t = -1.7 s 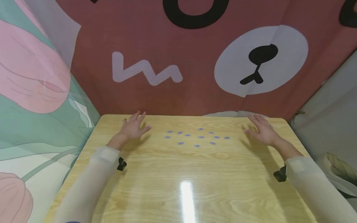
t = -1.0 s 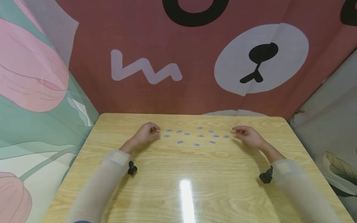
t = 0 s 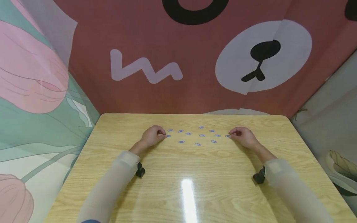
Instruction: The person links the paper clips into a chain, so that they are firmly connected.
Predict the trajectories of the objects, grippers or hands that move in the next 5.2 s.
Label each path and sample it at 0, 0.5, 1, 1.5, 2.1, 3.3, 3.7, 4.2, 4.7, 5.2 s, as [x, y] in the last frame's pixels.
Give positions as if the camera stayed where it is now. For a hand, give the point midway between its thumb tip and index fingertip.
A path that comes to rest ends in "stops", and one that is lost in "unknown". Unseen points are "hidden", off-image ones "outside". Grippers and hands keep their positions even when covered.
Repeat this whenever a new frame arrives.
blue paper clip: [168, 136] [169, 136] [168, 136] [168, 134] [175, 124] [194, 123] [195, 122] [196, 122] [197, 122] [194, 121]
blue paper clip: [228, 136] [228, 136] [229, 135] [230, 133] [222, 127] [200, 121] stops
left hand: [167, 136] [168, 137] [167, 136] [167, 134] [174, 124] [193, 123] stops
right hand: [232, 135] [231, 137] [233, 135] [233, 132] [226, 126] [204, 120] stops

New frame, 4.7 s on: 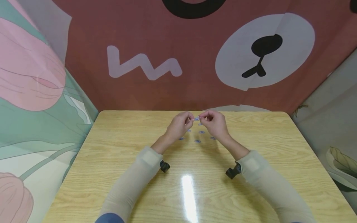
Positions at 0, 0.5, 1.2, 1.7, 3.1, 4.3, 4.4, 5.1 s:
blue paper clip: [196, 120] [194, 118] [198, 119] [198, 118] hidden [188, 118] [188, 118] hidden
blue paper clip: [198, 119] [199, 117] [200, 116] [200, 115] [192, 115] [193, 115] stops
left hand: [194, 120] [192, 119] [195, 119] [201, 118] [190, 116] [191, 116] stops
right hand: [202, 118] [203, 116] [204, 115] [204, 115] [216, 121] [222, 132] stops

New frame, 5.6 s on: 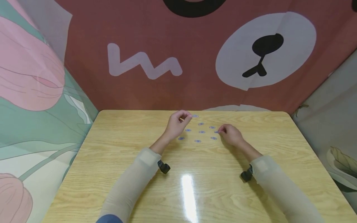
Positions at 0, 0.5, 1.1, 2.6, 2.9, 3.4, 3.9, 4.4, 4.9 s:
blue paper clip: [217, 132] [216, 129] [212, 120] [201, 117] stops
right hand: [221, 132] [220, 129] [215, 121] [205, 116] stops

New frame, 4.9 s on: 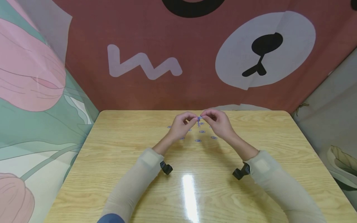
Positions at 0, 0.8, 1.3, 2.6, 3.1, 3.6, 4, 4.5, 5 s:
blue paper clip: [214, 138] [214, 138] [214, 138] [214, 138] [213, 137] [213, 138] [214, 137] [212, 128] [210, 120]
right hand: [203, 116] [206, 117] [216, 128] [218, 138] [218, 138] [218, 138] [218, 136] [217, 128] [214, 120]

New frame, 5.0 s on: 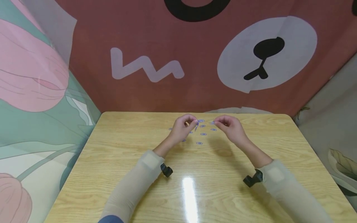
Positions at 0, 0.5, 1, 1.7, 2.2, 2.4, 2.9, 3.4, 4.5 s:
blue paper clip: [212, 123] [206, 120] [205, 121] [207, 119] [206, 118] [206, 118] [205, 120] [203, 121] [201, 121]
right hand: [216, 122] [209, 120] [209, 120] [211, 118] [210, 118] [210, 118] [208, 119] [207, 120] [216, 121]

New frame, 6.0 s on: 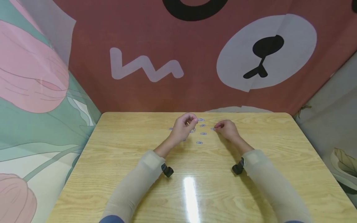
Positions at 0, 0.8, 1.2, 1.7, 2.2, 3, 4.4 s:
blue paper clip: [213, 129] [213, 128] [214, 125] [213, 120] [209, 118] [204, 119] [206, 117]
right hand: [216, 129] [218, 128] [218, 124] [216, 121] [213, 119] [207, 119] [211, 117]

